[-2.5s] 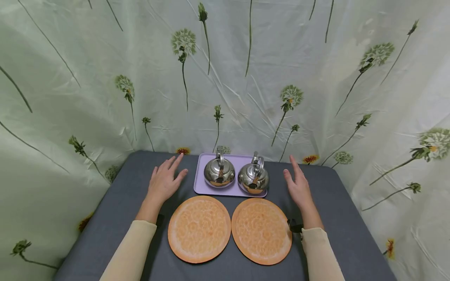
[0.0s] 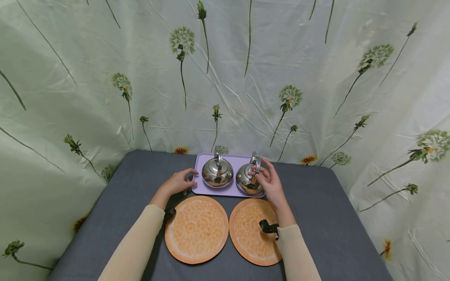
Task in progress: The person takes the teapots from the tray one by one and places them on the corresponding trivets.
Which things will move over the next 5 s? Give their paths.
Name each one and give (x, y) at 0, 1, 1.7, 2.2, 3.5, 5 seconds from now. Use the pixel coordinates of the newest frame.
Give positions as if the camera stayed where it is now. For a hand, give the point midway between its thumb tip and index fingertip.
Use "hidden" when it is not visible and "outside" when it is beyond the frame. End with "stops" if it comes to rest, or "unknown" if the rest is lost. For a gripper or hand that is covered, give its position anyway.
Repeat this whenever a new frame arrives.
stainless steel teapot: (250, 178) (250, 178) (249, 177) (251, 178) (241, 191) (214, 207)
right hand: (257, 166) (256, 166) (256, 166) (259, 167) (248, 183) (219, 198)

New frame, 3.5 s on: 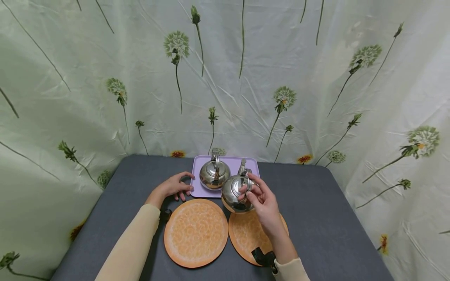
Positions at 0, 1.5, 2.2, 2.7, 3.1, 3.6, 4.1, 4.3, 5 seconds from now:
stainless steel teapot: (238, 192) (212, 208) (204, 219) (200, 222) stops
right hand: (245, 183) (217, 200) (203, 210) (197, 216) (194, 218) (193, 221) (194, 218) (199, 217) (221, 202)

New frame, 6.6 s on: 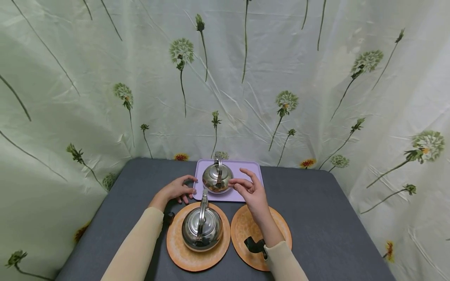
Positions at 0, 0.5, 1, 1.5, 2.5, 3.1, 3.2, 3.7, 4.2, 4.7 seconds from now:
right hand: (235, 177) (235, 172) (233, 170) (229, 169) (220, 167) (218, 167) (218, 168) (218, 167) (218, 167) (222, 166)

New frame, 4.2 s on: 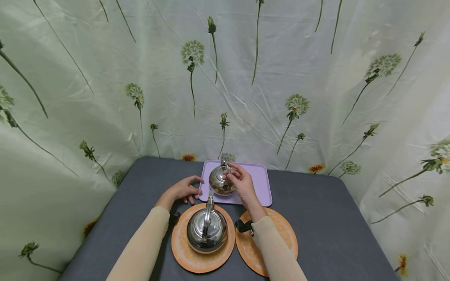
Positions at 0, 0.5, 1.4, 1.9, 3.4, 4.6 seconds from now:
stainless steel teapot: (223, 180) (225, 179) (235, 180) (243, 183) (255, 196) (266, 217)
right hand: (225, 169) (229, 168) (241, 170) (249, 172) (264, 187) (277, 208)

